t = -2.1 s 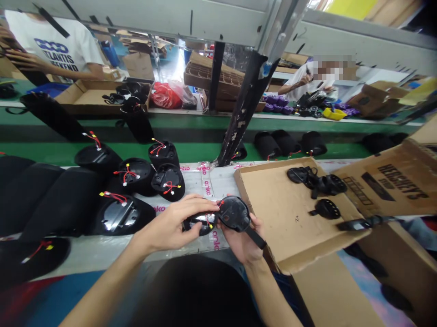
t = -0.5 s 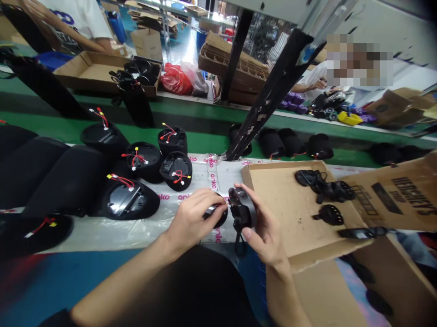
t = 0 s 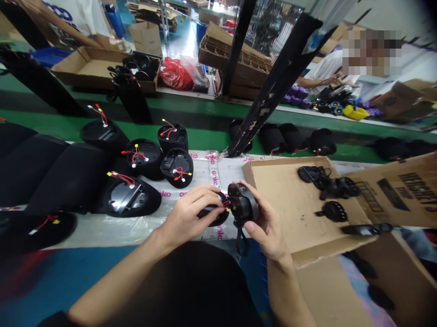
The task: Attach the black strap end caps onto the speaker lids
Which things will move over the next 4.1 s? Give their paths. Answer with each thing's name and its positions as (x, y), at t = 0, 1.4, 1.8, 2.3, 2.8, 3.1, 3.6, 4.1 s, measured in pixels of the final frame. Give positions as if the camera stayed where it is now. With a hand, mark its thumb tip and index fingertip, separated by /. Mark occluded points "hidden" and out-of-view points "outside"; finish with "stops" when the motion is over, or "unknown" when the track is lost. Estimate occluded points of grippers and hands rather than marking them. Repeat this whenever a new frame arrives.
black end cap with strap: (242, 204) (230, 208) (222, 211) (223, 208) (221, 211) (219, 207) stops
left hand: (223, 208)/(224, 207) (217, 205)/(221, 207) (213, 209)/(220, 201) (210, 209)/(217, 204) (212, 211)/(220, 201) (196, 200)/(205, 186) (199, 203)/(206, 193) (201, 199)/(205, 195)
right hand: (241, 225)/(242, 184) (230, 235)/(238, 189) (210, 236)/(226, 189) (209, 238)/(232, 187) (205, 240)/(232, 191) (204, 228)/(224, 184) (228, 208)/(231, 194) (229, 210)/(227, 196)

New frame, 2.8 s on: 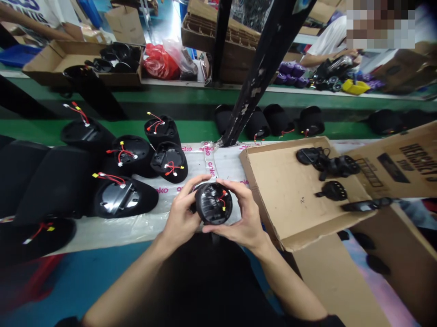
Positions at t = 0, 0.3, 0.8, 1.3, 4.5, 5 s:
black cylindrical speaker with wires: (205, 203) (205, 201) (209, 202) (210, 203) (150, 94) (150, 94)
black end cap with strap: (214, 203) (211, 199) (211, 198) (211, 201) (144, 77) (144, 77)
black cylindrical speaker with wires: hidden hidden hidden hidden (207, 120) (204, 154)
left hand: (208, 203)/(215, 192) (189, 194)/(198, 179) (193, 197)/(200, 185) (194, 192)/(199, 188) (201, 130)/(214, 112) unknown
right hand: (203, 233)/(225, 181) (201, 221)/(216, 174) (224, 198)/(226, 184) (225, 200)/(222, 187) (285, 166)/(275, 167) (302, 163)/(301, 148)

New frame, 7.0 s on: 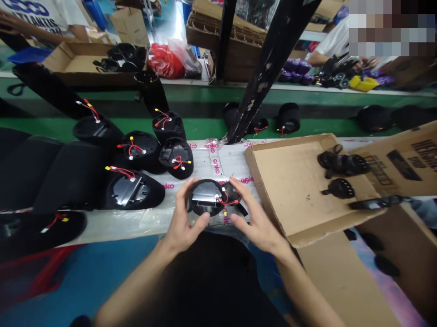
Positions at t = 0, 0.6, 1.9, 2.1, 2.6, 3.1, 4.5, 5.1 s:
black cylindrical speaker with wires: (206, 199) (212, 201) (207, 196) (209, 196) (206, 195) (210, 196) (198, 198) (204, 219)
black end cap with strap: (231, 193) (251, 193) (246, 196) (244, 196) (238, 194) (240, 198) (214, 197) (206, 222)
left hand: (206, 211)/(195, 182) (226, 209)/(231, 203) (222, 193)/(226, 196) (224, 195)/(227, 196) (218, 196)/(220, 197) (219, 195)/(224, 197) (209, 215)/(202, 174) (202, 239)/(198, 197)
right hand: (226, 213)/(226, 181) (263, 193)/(241, 175) (249, 212)/(243, 174) (246, 214)/(241, 174) (243, 212)/(236, 177) (239, 222)/(238, 177) (196, 216)/(223, 179) (226, 238)/(230, 198)

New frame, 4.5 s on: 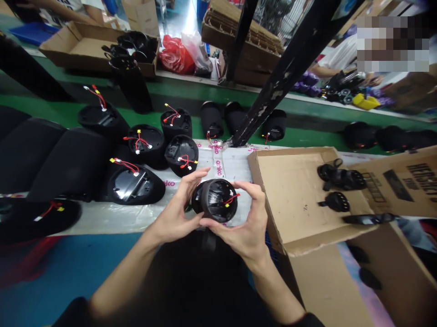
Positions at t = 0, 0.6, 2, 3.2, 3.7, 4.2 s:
black cylindrical speaker with wires: (203, 200) (206, 218) (214, 200) (234, 165) (195, 80) (174, 84)
black end cap with strap: (220, 201) (206, 215) (215, 198) (245, 159) (199, 69) (171, 63)
black cylindrical speaker with wires: (212, 120) (212, 120) (212, 120) (212, 120) (200, 103) hidden
left hand: (213, 219)/(209, 176) (204, 242)/(203, 199) (198, 190)/(209, 177) (193, 117)/(206, 119) unknown
right hand: (200, 219)/(232, 184) (228, 243)/(234, 202) (226, 202)/(227, 192) (215, 178)/(231, 161) (183, 87)/(200, 78) (170, 98)/(171, 93)

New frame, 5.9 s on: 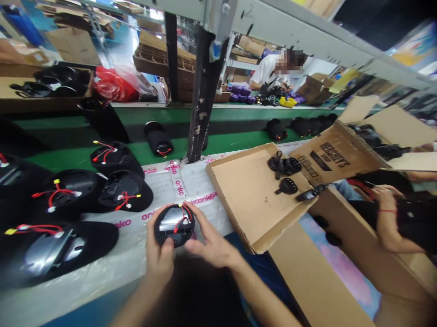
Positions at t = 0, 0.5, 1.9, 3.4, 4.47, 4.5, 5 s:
black cylindrical speaker with wires: (174, 225) (170, 229) (170, 235) (163, 237) (160, 233) stops
black end cap with strap: (287, 186) (283, 187) (206, 202) (190, 214) stops
left hand: (170, 232)/(165, 211) (181, 243)/(163, 204) (184, 213)/(187, 213) (179, 232)/(181, 232) (173, 220)/(176, 220) (172, 220)/(177, 220) (177, 220)/(179, 220)
right hand: (183, 245)/(183, 208) (280, 186)/(282, 189) (217, 201)/(199, 183) (197, 226)/(188, 196) (191, 233)/(187, 196) (192, 232)/(188, 195) (189, 228)/(188, 194)

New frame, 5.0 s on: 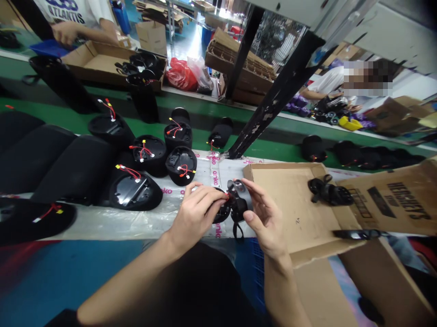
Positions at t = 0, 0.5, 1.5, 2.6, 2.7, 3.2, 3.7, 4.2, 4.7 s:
black cylindrical speaker with wires: (217, 205) (215, 205) (216, 206) (208, 203) (208, 202) (217, 206) stops
black end cap with strap: (240, 198) (238, 198) (239, 199) (224, 203) (223, 205) (217, 203) stops
left hand: (223, 201)/(227, 201) (217, 199)/(222, 203) (226, 196)/(224, 200) (223, 210)/(228, 188) (219, 205)/(222, 187) (208, 192)/(219, 184) (203, 193)/(209, 184) (203, 192)/(210, 185) (206, 194)/(217, 183)
right hand: (241, 210)/(242, 182) (246, 207)/(242, 182) (239, 213)/(242, 184) (204, 219)/(227, 183) (199, 217)/(225, 182) (231, 210)/(235, 192) (224, 212)/(229, 196) (228, 208)/(230, 193) (229, 207)/(230, 191)

